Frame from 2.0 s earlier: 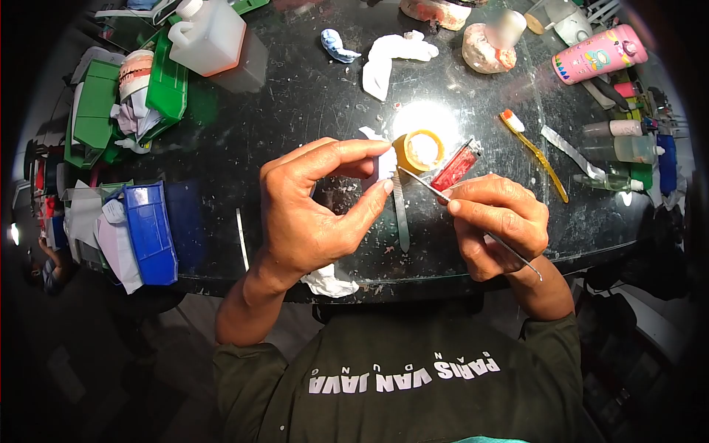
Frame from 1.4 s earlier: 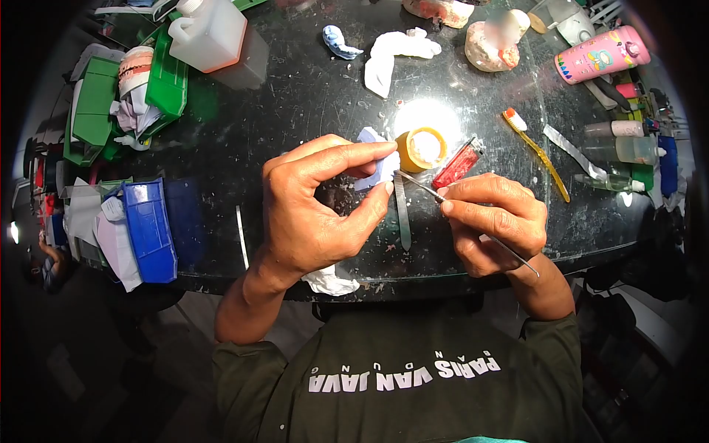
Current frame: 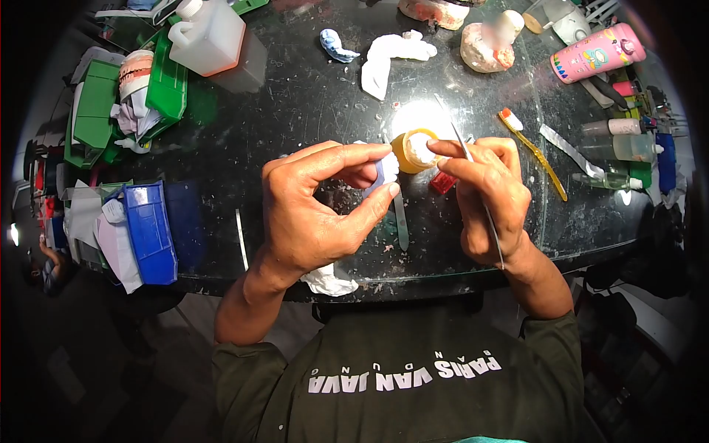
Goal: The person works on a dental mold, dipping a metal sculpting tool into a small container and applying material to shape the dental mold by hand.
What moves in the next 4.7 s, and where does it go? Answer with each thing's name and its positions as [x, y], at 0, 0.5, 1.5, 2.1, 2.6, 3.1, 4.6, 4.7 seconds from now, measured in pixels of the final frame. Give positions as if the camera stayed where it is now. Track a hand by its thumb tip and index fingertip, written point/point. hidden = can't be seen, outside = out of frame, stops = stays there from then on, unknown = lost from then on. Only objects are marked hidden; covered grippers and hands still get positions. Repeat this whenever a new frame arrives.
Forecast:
blue and white dental mold: [385, 168] [385, 167] [386, 161] [300, 100] [278, 95] [359, 145] [392, 165] [385, 160]
metal sculpting tool: [477, 179] [466, 177] [441, 202] [401, 290] [350, 282] [478, 201] [482, 229] [494, 231]
left hand: [382, 189]/[385, 146] [382, 188]/[385, 144] [387, 191]/[391, 146] [315, 128]/[283, 81] [295, 125]/[265, 80] [371, 179]/[347, 120] [374, 185]/[363, 155] [371, 180]/[359, 152]
right hand: [453, 184]/[443, 164] [445, 179]/[438, 158] [435, 229]/[429, 206] [379, 289]/[391, 286] [351, 296]/[349, 295] [410, 185]/[437, 184] [436, 191]/[452, 171] [463, 187]/[479, 169]

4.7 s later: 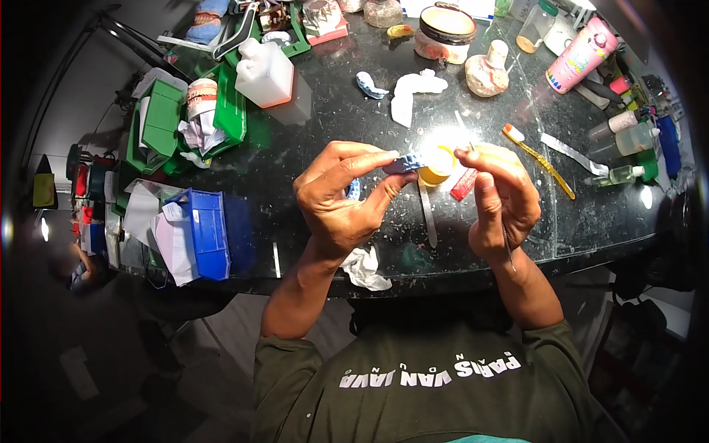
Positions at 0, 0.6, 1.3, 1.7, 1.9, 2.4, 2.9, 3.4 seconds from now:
metal sculpting tool: [492, 203] [468, 219] [460, 225] [463, 228] [464, 227] [466, 229] stops
left hand: [402, 179]/[393, 155] [405, 181]/[400, 159] [402, 181]/[399, 159] [404, 181]/[400, 161] stops
right hand: [466, 175]/[472, 157] [442, 196]/[449, 186] [436, 199]/[440, 193] [435, 203]/[441, 198] [437, 203]/[443, 198] [438, 204]/[443, 201] [441, 198]/[450, 197] [444, 194]/[454, 195]

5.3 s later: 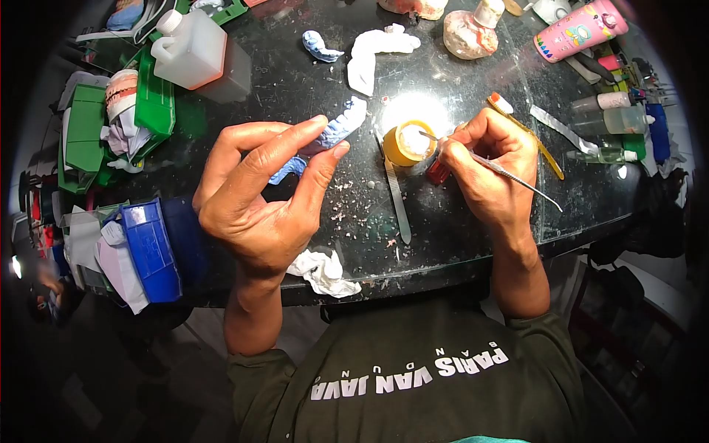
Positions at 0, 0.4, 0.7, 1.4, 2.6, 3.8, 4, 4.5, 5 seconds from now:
blue and white dental mold: [342, 124] [345, 125] [346, 126] [347, 125] [385, 148] [361, 137] stops
metal sculpting tool: [492, 166] [490, 164] [490, 163] [488, 163] [464, 217] [492, 195] [491, 154] [502, 132] [495, 122]
left hand: [330, 152]/[320, 118] [330, 152]/[317, 119] [332, 152]/[319, 119] [335, 151]/[323, 118] [365, 172]/[363, 148] [348, 161]/[345, 135] [347, 160]/[344, 134] unknown
right hand: [444, 140]/[453, 149] [439, 141]/[448, 148] [437, 139]/[447, 146] [435, 139]/[444, 146] [425, 185]/[444, 188] [442, 152]/[453, 145] [449, 128]/[452, 120] [455, 119]/[456, 122] [451, 117]/[449, 132]

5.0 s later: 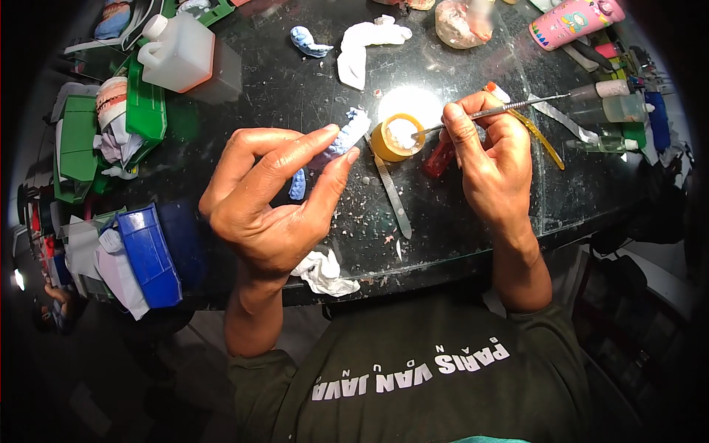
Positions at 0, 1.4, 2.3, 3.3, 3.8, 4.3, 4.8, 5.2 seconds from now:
blue and white dental mold: [348, 135] [349, 135] [356, 136] [361, 134] [356, 143] [335, 116] [265, 93] [236, 91]
metal sculpting tool: [492, 112] [505, 119] [456, 196] [476, 195] [415, 186] [419, 217] [500, 157] [546, 109]
left hand: [335, 157]/[329, 128] [337, 156]/[329, 127] [343, 159]/[336, 133] [347, 163]/[337, 137] [348, 164]/[342, 136] [317, 140]/[300, 116] [267, 117]/[235, 101] [237, 115]/[205, 103]
right hand: [445, 108]/[444, 123] [463, 109]/[460, 126] [430, 181]/[422, 165] [422, 172]/[421, 146] [383, 189]/[394, 179] [369, 220]/[397, 223] [467, 125]/[473, 105] [475, 93]/[465, 78]

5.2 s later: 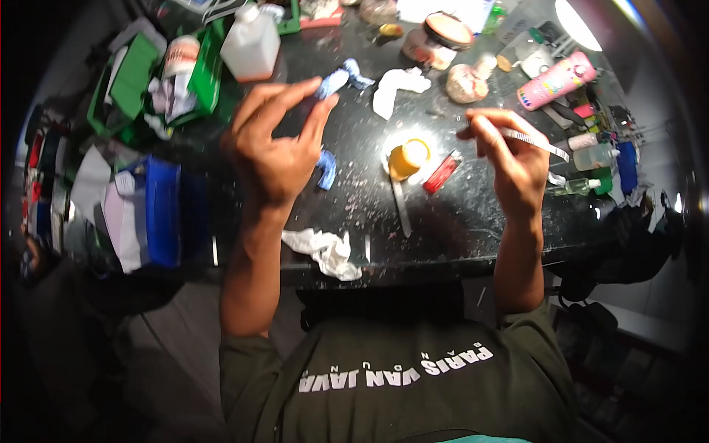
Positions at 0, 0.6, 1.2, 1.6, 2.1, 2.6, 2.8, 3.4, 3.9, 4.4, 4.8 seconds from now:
blue and white dental mold: [333, 83] [337, 88] [373, 119] [371, 123] [371, 123] [374, 122] [371, 121] [385, 126] [396, 137] stops
metal sculpting tool: [514, 134] [478, 174] [444, 180] [437, 180] [440, 181] [471, 159] [485, 158] [489, 179] [457, 184] [456, 183] [452, 168]
left hand: [324, 100]/[313, 81] [333, 104]/[322, 86] [369, 134]/[362, 111] [372, 138]/[364, 116] [372, 138]/[365, 116] [369, 136]/[366, 117] [366, 133]/[363, 114] [372, 141]/[370, 121] [381, 153]/[382, 133] stops
right hand: [472, 123]/[467, 114] [451, 160]/[449, 155] [435, 167]/[434, 153] [417, 166]/[421, 155] [417, 165]/[423, 153] [459, 144]/[455, 136] [461, 137]/[454, 148] [477, 159]/[469, 157] [437, 175]/[442, 166] [439, 175]/[442, 164] [424, 181]/[421, 155]

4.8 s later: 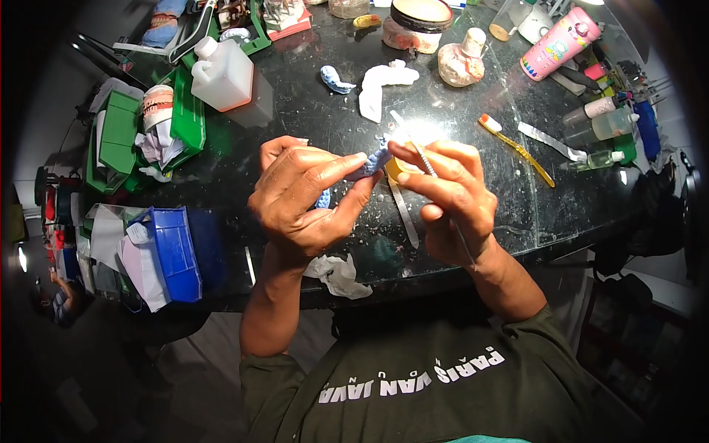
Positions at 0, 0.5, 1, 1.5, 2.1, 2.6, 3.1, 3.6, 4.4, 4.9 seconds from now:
blue and white dental mold: [377, 158] [376, 149] [375, 148] [374, 148] [370, 147] [366, 145] [366, 147] [367, 147] [396, 167] [378, 155]
metal sculpting tool: [439, 186] [457, 204] [439, 210] [440, 209] [436, 214] [436, 214] [431, 220] [431, 221] [462, 177] [482, 183]
left hand: [364, 176]/[359, 159] [365, 170]/[354, 154] [365, 172]/[356, 158] [363, 171]/[354, 158] [367, 173]/[352, 163] [367, 173]/[350, 164] [369, 175]/[353, 167] [368, 175]/[351, 165] [385, 181]/[374, 158] [373, 171]/[361, 150]
right hand: [406, 207]/[401, 175] [438, 209]/[443, 179] [424, 201]/[425, 184] [427, 201]/[426, 186] [417, 195]/[419, 186] [414, 196]/[418, 187] [410, 201]/[413, 194] [410, 205]/[413, 195] [423, 177]/[430, 163] [461, 161]/[453, 164]

